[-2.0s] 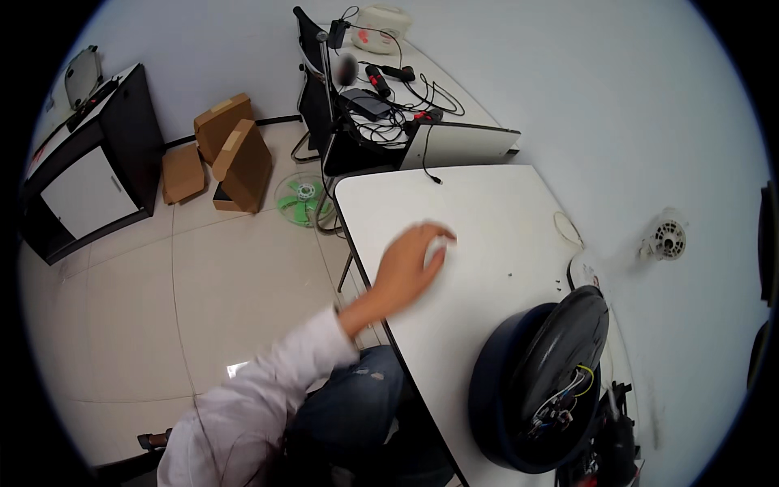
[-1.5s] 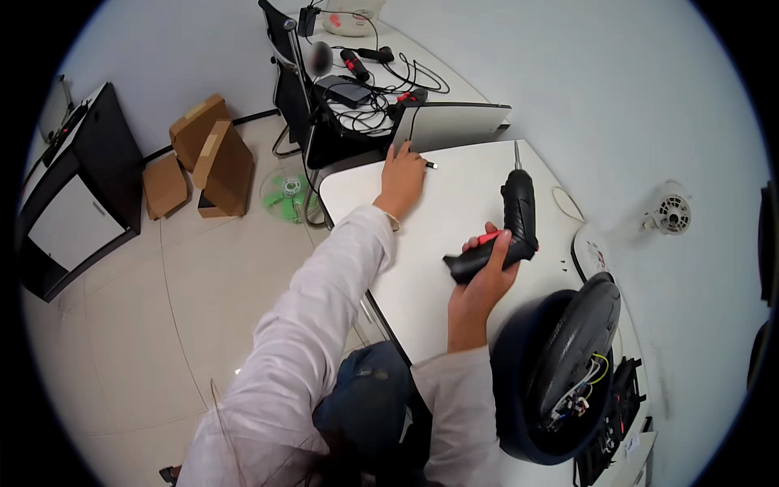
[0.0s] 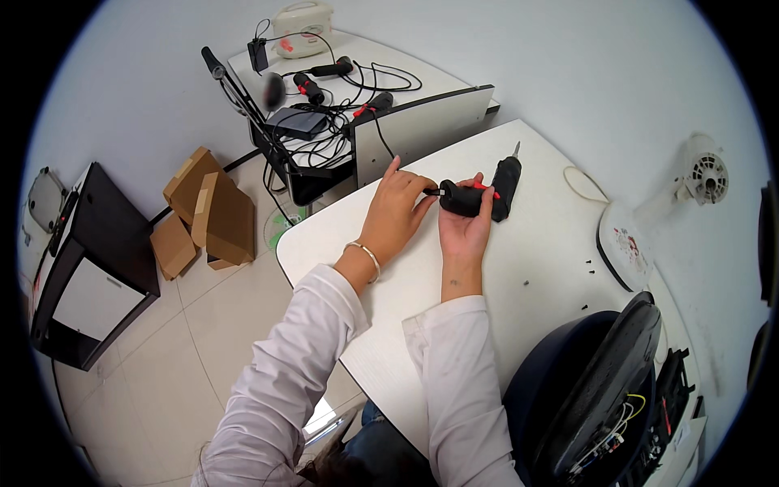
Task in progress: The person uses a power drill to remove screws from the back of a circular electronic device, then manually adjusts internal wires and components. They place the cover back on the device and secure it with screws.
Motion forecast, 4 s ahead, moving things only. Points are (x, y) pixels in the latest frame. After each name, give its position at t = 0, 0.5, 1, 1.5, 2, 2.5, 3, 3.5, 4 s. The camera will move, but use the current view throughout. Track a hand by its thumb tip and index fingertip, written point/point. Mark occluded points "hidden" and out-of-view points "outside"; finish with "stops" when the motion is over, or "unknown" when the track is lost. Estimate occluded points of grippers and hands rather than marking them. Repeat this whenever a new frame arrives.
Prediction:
black and red cordless screwdriver: (487, 200) (489, 192) (485, 189) (494, 195) (488, 188) (493, 179) (413, 38) (377, 87) (360, 93)
metal screwdriver bit: (516, 149) (518, 137) (511, 128) (518, 143) (503, 117) (509, 109) outside hidden hidden
left hand: (434, 196)/(433, 191) (430, 191)/(427, 189) (428, 193)/(427, 192) (432, 197)/(432, 190) (428, 200)/(427, 195) (455, 209)/(458, 162) (396, 68)/(381, 28) (370, 99)/(363, 85) (356, 101)/(349, 92)
right hand: (494, 189)/(480, 175) (487, 182)/(478, 168) (482, 178)/(484, 171) (498, 183)/(484, 173) (483, 175)/(481, 168) (489, 177)/(467, 157) (477, 169)/(458, 154) (475, 174)/(458, 159) (483, 171)/(467, 157)

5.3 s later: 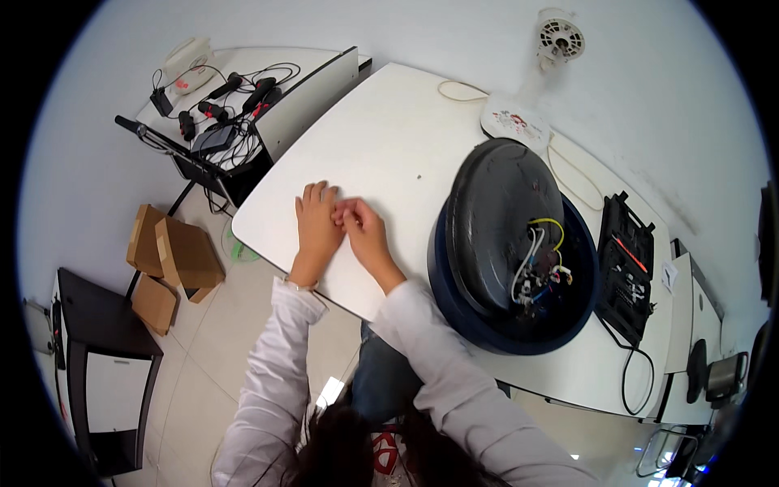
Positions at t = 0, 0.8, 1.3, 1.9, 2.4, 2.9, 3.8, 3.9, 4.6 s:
left hand: (334, 206)/(332, 186) (303, 189)/(306, 170) (308, 196)/(295, 172) (581, 381)/(564, 299) (594, 360)/(585, 276) (632, 406)/(648, 345) (627, 420)/(647, 369) (624, 429)/(647, 379) (647, 373)/(648, 309)
right hand: (345, 209)/(338, 209) (636, 407)/(641, 374) (646, 397)/(642, 350) (544, 438)/(568, 353) (534, 466)/(573, 372) (640, 418)/(626, 351) (639, 445)/(646, 371) (646, 448)/(659, 371) (563, 437)/(589, 370)

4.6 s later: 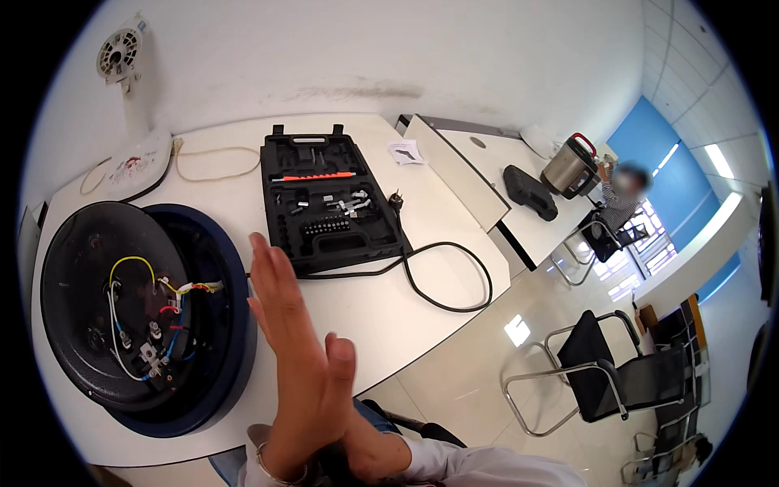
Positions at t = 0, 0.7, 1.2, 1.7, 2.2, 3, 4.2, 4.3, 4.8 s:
left hand: (342, 343)/(269, 248) (284, 369)/(212, 274) (415, 404)/(304, 309) (402, 382)/(382, 314) (451, 412)/(412, 318) (383, 349)/(362, 301) (67, 366)/(76, 355) (63, 361)/(78, 354) (61, 353)/(78, 351)
right hand: (344, 479)/(303, 374) (329, 472)/(289, 377) (354, 455)/(305, 365) (441, 354)/(374, 309) (465, 352)/(427, 285) (487, 317)/(422, 276) (333, 351)/(316, 304) (334, 351)/(317, 304) (308, 366)/(292, 313)

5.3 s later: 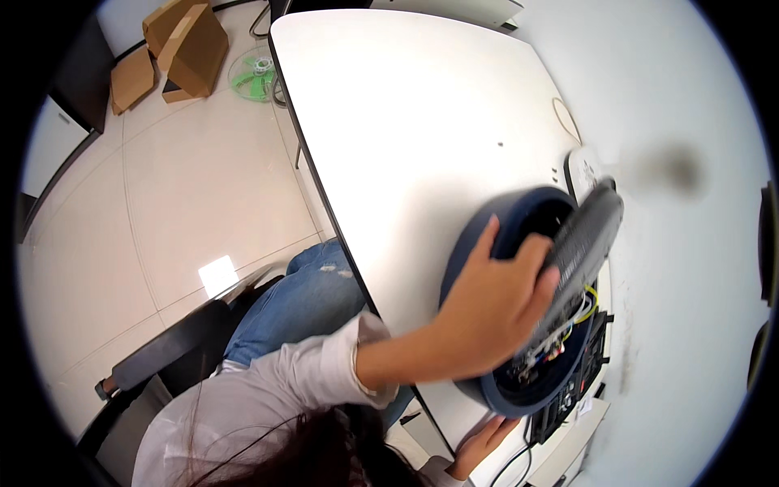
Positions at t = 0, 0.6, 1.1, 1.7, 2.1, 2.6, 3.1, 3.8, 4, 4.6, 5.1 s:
dark round metal heating pan with wires: (566, 274) (583, 282) (558, 275) stops
left hand: (552, 270)/(546, 251) (514, 307)/(547, 262) (475, 179)/(495, 174) (486, 132)/(489, 133) (494, 93)/(492, 89) (467, 442)/(479, 435) (449, 436)/(459, 427) (455, 428)/(461, 416) (453, 430)/(460, 421) (449, 430)/(455, 425) (439, 428)/(446, 426)
right hand: (500, 416)/(520, 404) (481, 401)/(496, 391) (482, 389)/(501, 376) (480, 398)/(500, 382) (480, 394)/(512, 380) (455, 445)/(488, 440) (458, 441)/(478, 440) (471, 436)/(488, 433) (464, 433)/(479, 431) (452, 432)/(473, 431) (474, 433)/(500, 416)

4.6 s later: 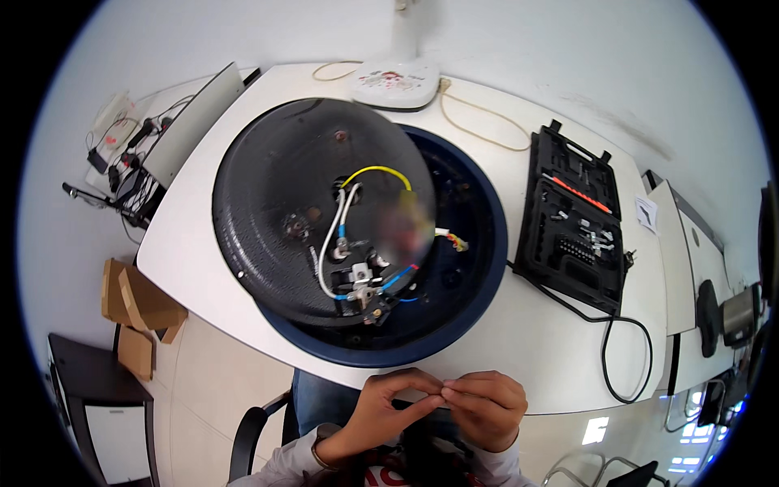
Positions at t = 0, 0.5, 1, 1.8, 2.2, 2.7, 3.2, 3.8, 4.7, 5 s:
black and red cordless screwdriver: (163, 125) (163, 125) (163, 125) (163, 125) (163, 125) (163, 125) (176, 133) (148, 115) (188, 219) (193, 214)
metal screwdriver bit: hidden hidden hidden hidden hidden hidden hidden (133, 88) (211, 176) (201, 163)
left hand: (436, 400)/(440, 390) (421, 405)/(424, 399) (422, 393)/(416, 386) (381, 398)/(392, 388) (191, 336)/(207, 320) (149, 142)/(149, 142) (173, 152)/(166, 150) (144, 145)/(135, 143) (154, 231)/(154, 207) (158, 227)/(156, 215)
right hand: (446, 399)/(445, 388) (483, 380)/(486, 346) (448, 383)/(439, 371) (398, 395)/(398, 389) (323, 393)/(320, 386) (255, 344)/(256, 335) (266, 337)/(265, 324) (257, 311)/(264, 304) (230, 137)/(227, 144) (210, 114)/(211, 125)

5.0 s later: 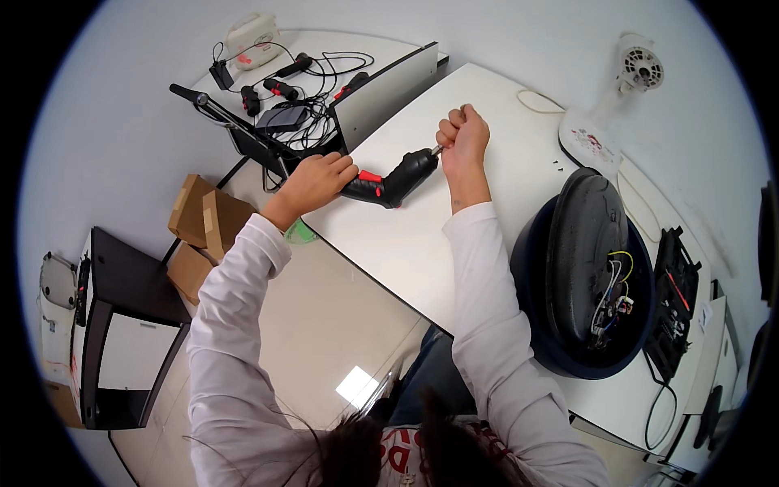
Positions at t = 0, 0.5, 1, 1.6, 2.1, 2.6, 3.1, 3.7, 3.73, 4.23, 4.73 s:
black and red cordless screwdriver: (387, 187) (381, 171) (365, 128) (311, 78) (316, 84) (332, 78) (332, 78) hidden hidden hidden hidden
metal screwdriver bit: (437, 149) (432, 126) (440, 168) (425, 194) (412, 193) (421, 186) (433, 297) (626, 382) (631, 371) (618, 307) (617, 304)
dark round metal heating pan with wires: (589, 258) (589, 258) (589, 258) (589, 258) (589, 258) (589, 258) (589, 258) (589, 258) (589, 258) (570, 273) (567, 275)
left hand: (339, 185)/(347, 174) (331, 171)/(337, 159) (326, 146)/(325, 129) (313, 105)/(295, 100) (322, 98)/(306, 86) (314, 101)/(303, 84) (432, 300)/(420, 310) (518, 366)/(510, 343) (518, 357)/(505, 326) (539, 320)/(512, 285) (539, 328)/(508, 297)
right hand: (463, 106)/(466, 119) (470, 71)/(465, 77) (476, 122)/(470, 128) (446, 155)/(440, 157) (434, 152)/(430, 157) (446, 151)/(442, 155) (461, 244)/(451, 252) (626, 380)/(630, 376) (629, 371)/(635, 368) (619, 314)/(624, 306) (613, 319)/(618, 307)

